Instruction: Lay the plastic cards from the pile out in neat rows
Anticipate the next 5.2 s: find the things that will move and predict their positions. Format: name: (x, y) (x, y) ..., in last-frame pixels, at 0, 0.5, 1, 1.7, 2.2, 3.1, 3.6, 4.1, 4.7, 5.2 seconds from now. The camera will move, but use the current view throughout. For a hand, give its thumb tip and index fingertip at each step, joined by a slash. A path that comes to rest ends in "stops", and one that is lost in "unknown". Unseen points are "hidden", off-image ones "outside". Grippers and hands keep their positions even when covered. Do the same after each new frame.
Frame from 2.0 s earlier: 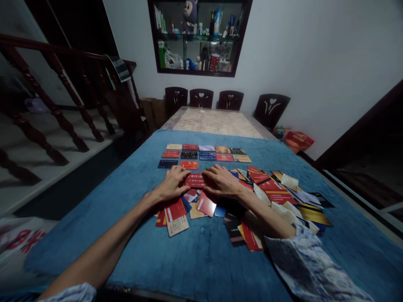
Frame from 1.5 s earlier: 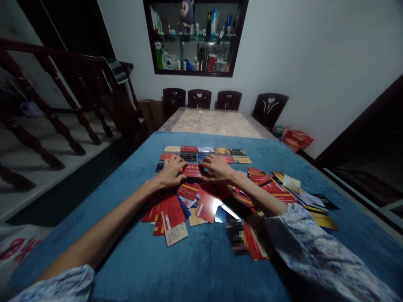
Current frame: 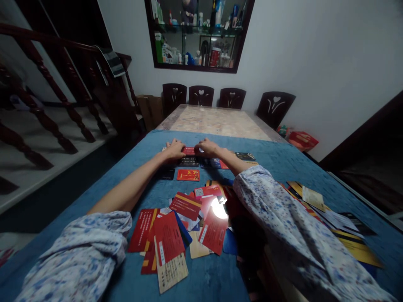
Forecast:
red card with gold emblem: (168, 239) (168, 239) (168, 239) (168, 239) (168, 239) (168, 239) (168, 239) (170, 234) (172, 216) (173, 211)
right hand: (197, 155)/(196, 153) (196, 156)/(196, 153) (197, 156)/(196, 152) (199, 154)/(197, 154) (200, 164)/(199, 165) (188, 196)/(190, 196) (183, 206)/(183, 205) (184, 205)/(184, 206) (177, 231)/(183, 212) (178, 231)/(181, 210)

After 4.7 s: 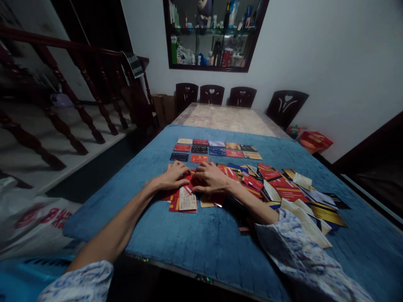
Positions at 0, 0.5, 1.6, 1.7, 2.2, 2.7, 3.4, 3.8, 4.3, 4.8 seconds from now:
red card with gold emblem: (187, 184) (188, 180) (191, 173) (191, 172) (190, 168) (191, 167) (194, 166) (197, 166) (208, 164) (225, 158)
left hand: (190, 181)/(190, 177) (187, 181)/(189, 176) (181, 173)/(186, 173) (182, 173)/(187, 173) (183, 172)/(188, 164) (185, 173)/(189, 162) (187, 173)/(191, 160) (190, 172)/(193, 161) (201, 169)/(206, 159) (219, 162)/(220, 157)
right hand: (191, 192)/(195, 182) (191, 193)/(194, 181) (203, 173)/(199, 174) (203, 173)/(198, 172) (202, 172)/(195, 164) (202, 173)/(195, 162) (203, 172)/(199, 161) (206, 172)/(204, 161) (217, 171)/(215, 161) (232, 166)/(229, 157)

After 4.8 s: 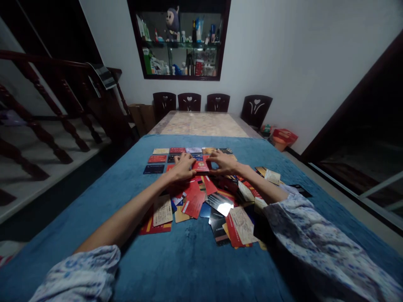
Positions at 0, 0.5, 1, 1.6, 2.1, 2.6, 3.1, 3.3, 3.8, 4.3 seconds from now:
red card with gold emblem: (201, 166) (209, 159) stops
left hand: (195, 171)/(197, 165) (205, 165)/(205, 159) (207, 162)/(208, 156) (206, 163)/(208, 159) (206, 162)/(207, 159) (199, 159)/(204, 158) (186, 166)/(191, 166) (180, 170)/(184, 171) (167, 187)/(171, 185) (160, 207)/(171, 199)
right hand: (209, 173)/(206, 164) (218, 165)/(216, 160) (219, 162)/(217, 158) (219, 161)/(217, 159) (220, 161)/(216, 160) (217, 159)/(214, 155) (208, 159)/(206, 161) (201, 163)/(198, 166) (181, 179)/(179, 180) (174, 185)/(175, 185)

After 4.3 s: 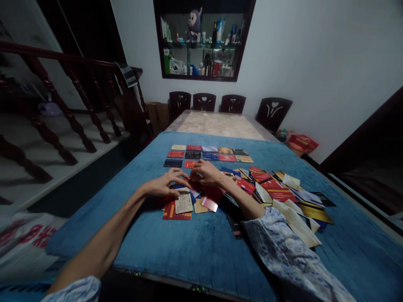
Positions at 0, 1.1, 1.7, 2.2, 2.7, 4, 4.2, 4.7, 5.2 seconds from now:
beige card with dark text: (183, 201) (184, 186) (183, 183) (184, 179) (186, 174) (186, 172) (186, 172) (185, 171) (180, 161)
left hand: (180, 197)/(191, 191) (182, 187)/(182, 184) (179, 189)/(180, 186) (175, 179)/(180, 180) (177, 176)/(183, 170) (180, 178)/(182, 166) (180, 179)/(182, 167) (179, 178)/(183, 168) (174, 167)/(179, 157)
right hand: (192, 178)/(192, 179) (187, 197)/(188, 184) (193, 189)/(192, 187) (195, 179)/(192, 181) (194, 174)/(189, 169) (192, 177)/(190, 167) (193, 179)/(192, 168) (192, 180)/(193, 170) (189, 168)/(190, 163)

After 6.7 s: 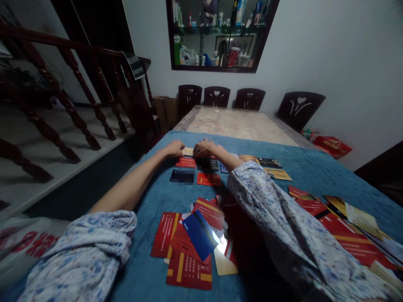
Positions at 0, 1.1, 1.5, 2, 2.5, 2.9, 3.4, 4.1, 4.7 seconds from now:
blue card with black stripe: (200, 234) (200, 234) (200, 234) (200, 234) (200, 234) (200, 234) (200, 232) (193, 217) (199, 213)
right hand: (196, 153)/(196, 154) (196, 156)/(197, 153) (198, 154)/(197, 151) (202, 163)/(201, 164) (206, 186)/(206, 187) (204, 205)/(206, 202) (208, 213)/(203, 209) (203, 231)/(199, 207) (208, 214)/(206, 208)

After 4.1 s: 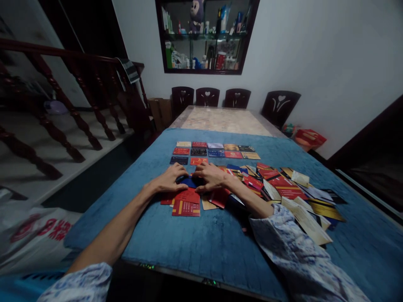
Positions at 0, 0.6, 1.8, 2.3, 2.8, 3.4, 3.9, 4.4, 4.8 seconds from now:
blue card with black stripe: (188, 182) (191, 178) (192, 167) (193, 170) (190, 170) (188, 170) (189, 169) stops
left hand: (188, 187)/(190, 179) (187, 179)/(189, 181) (185, 170)/(187, 168) (187, 168)/(188, 167) (180, 171)/(181, 170) (180, 171)/(183, 167) (181, 172)/(184, 166) (181, 170)/(185, 163) (183, 174)/(185, 160)
right hand: (195, 192)/(192, 179) (198, 181)/(197, 179) (195, 165)/(194, 163) (192, 168)/(192, 167) (199, 172)/(195, 168) (198, 171)/(193, 167) (199, 171)/(194, 164) (198, 172)/(194, 161) (198, 174)/(195, 160)

